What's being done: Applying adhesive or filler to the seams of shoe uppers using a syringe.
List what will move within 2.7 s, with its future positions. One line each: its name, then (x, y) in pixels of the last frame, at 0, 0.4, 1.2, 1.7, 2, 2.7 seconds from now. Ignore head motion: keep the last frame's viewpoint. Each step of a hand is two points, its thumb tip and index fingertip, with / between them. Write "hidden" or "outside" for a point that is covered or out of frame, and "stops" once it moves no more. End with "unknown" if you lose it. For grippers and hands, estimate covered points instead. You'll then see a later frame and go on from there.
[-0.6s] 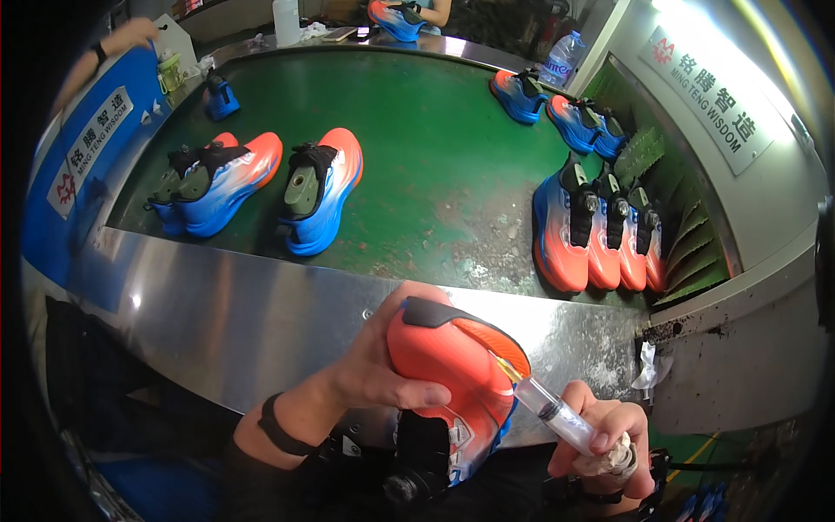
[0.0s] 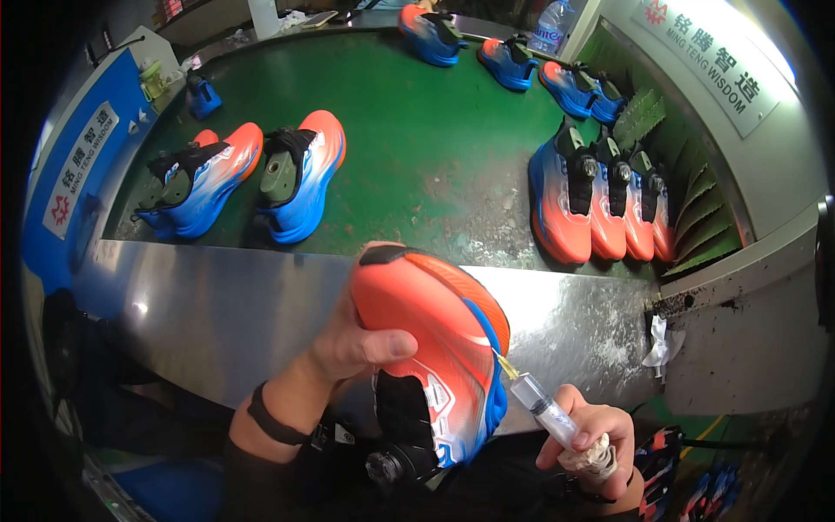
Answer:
coral and blue sneaker: (428, 359) (423, 349) (369, 357) (351, 362) (372, 378) (394, 375)
clear syringe with wrapped plunger: (551, 415) (532, 436) (522, 448) (492, 429) (484, 425) (477, 466)
left hand: (417, 352)/(419, 259) (389, 303)/(407, 259) (300, 267)/(312, 247) (264, 355)/(265, 338) (299, 429)/(305, 391) (358, 483)/(389, 437)
right hand: (624, 496)/(574, 443) (595, 501)/(548, 457) (561, 510)/(533, 469) (495, 500)/(496, 450) (484, 500)/(485, 450) outside/(487, 499)

